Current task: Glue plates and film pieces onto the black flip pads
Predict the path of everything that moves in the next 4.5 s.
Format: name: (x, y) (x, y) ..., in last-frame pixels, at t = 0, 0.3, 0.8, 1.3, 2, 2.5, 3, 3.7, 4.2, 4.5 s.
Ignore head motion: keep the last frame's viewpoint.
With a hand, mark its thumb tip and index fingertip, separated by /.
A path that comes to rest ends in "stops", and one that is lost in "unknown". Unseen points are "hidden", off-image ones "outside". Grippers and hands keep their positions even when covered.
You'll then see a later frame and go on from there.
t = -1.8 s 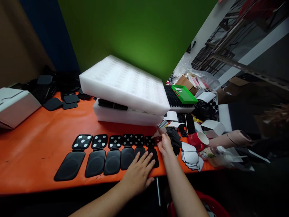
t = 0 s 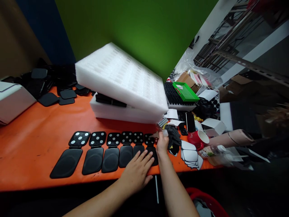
small translucent glue bottle: (161, 134) (161, 134) (164, 136) (162, 137) (163, 136) (149, 134) (150, 132) (146, 130) (138, 131) (136, 129)
right hand: (161, 130)/(158, 132) (160, 130)/(158, 132) (163, 131)/(160, 134) (159, 133)/(157, 136) (163, 132)/(160, 135) (147, 130)/(146, 134) (149, 129)/(147, 133) (145, 127)/(142, 131) (136, 129)/(135, 132) (135, 126)/(133, 130)

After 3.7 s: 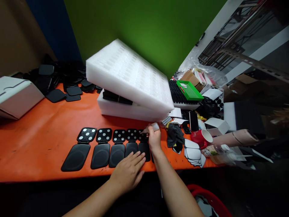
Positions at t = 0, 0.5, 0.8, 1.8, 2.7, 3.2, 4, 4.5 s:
small translucent glue bottle: (152, 128) (145, 129) (143, 126) (130, 126) (115, 126) (115, 123) (96, 121) (107, 121)
left hand: (143, 171)/(148, 159) (144, 172)/(148, 160) (144, 172)/(148, 159) (119, 161)/(122, 159) (117, 160)/(122, 159) (117, 160)/(122, 160) (98, 159)/(99, 164) (99, 160)/(101, 162)
right hand: (150, 125)/(148, 128) (142, 126)/(141, 129) (140, 123)/(138, 127) (127, 124)/(125, 128) (109, 125)/(110, 128) (111, 120)/(107, 128) (89, 120)/(90, 125) (107, 116)/(102, 121)

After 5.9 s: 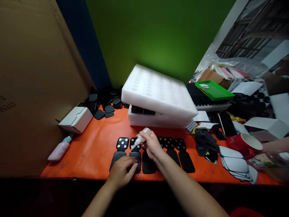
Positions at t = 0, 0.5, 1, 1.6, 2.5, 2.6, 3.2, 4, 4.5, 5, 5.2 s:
small translucent glue bottle: (143, 136) (128, 131) (126, 131) (144, 133) (191, 133) stops
black rounded square plate: hidden hidden hidden hidden hidden hidden (220, 159) (181, 142) stops
right hand: (141, 132)/(142, 133) (122, 131)/(123, 134) (120, 132)/(123, 134) (143, 128)/(140, 132) (207, 140)/(204, 140) (215, 150)/(216, 149) (223, 157)/(228, 164) (184, 141)/(185, 145) stops

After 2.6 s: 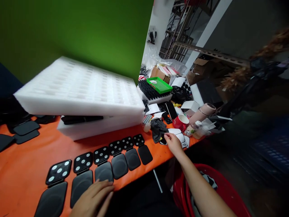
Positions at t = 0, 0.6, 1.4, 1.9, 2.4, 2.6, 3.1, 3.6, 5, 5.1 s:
black rounded square plate: hidden (168, 141) (138, 140) (138, 140) (138, 140) (138, 140) (138, 140) (138, 140) (140, 143) (140, 143)
right hand: (163, 136)/(164, 134) (170, 139)/(173, 143) (141, 138)/(143, 140) (141, 138)/(145, 140) (140, 138)/(144, 141) (140, 138)/(143, 141) (139, 138)/(143, 141) (141, 137)/(143, 137) (164, 144)/(166, 137) (166, 143)/(169, 140)

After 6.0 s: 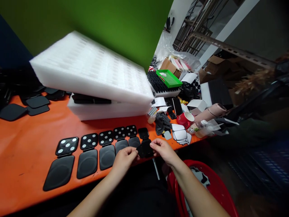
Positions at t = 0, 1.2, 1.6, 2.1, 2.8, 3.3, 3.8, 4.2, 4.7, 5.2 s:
black rounded square plate: (147, 148) (130, 130) stops
black rounded square plate: (141, 151) hidden hidden hidden hidden hidden hidden (138, 148) (119, 133) (118, 133)
left hand: (137, 151)/(139, 155) (134, 149)/(138, 144) (134, 149)/(138, 143) (135, 149)/(138, 144) (135, 149)/(138, 143) (135, 149)/(138, 145) (135, 149)/(138, 144) (132, 147)/(135, 144) (123, 157)/(126, 147) (123, 156)/(126, 147)
right hand: (151, 143)/(152, 146) (134, 128)/(134, 130) (134, 128)/(134, 130) (133, 128)/(135, 130) (133, 129)/(135, 129) (133, 128)/(136, 130) (138, 129)/(140, 132) (141, 147)/(144, 150) (122, 131)/(124, 135) (121, 132)/(122, 134)

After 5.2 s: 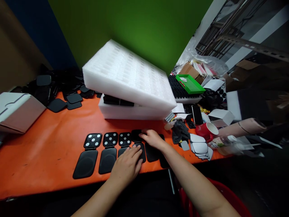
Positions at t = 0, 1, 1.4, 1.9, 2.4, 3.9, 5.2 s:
black rounded square plate: hidden hidden hidden hidden (186, 144) (123, 139) (124, 136)
left hand: (140, 160)/(143, 150) (140, 159)/(143, 151) (140, 159)/(143, 152) (142, 159)/(144, 150) (138, 161)/(139, 152) (125, 160)/(130, 152) (129, 156)/(131, 145)
right hand: (140, 134)/(140, 137) (138, 134)/(142, 133) (138, 147)/(135, 141) (147, 144)/(144, 140) (187, 146)/(188, 147) (126, 137)/(128, 140) (183, 148)/(180, 147)

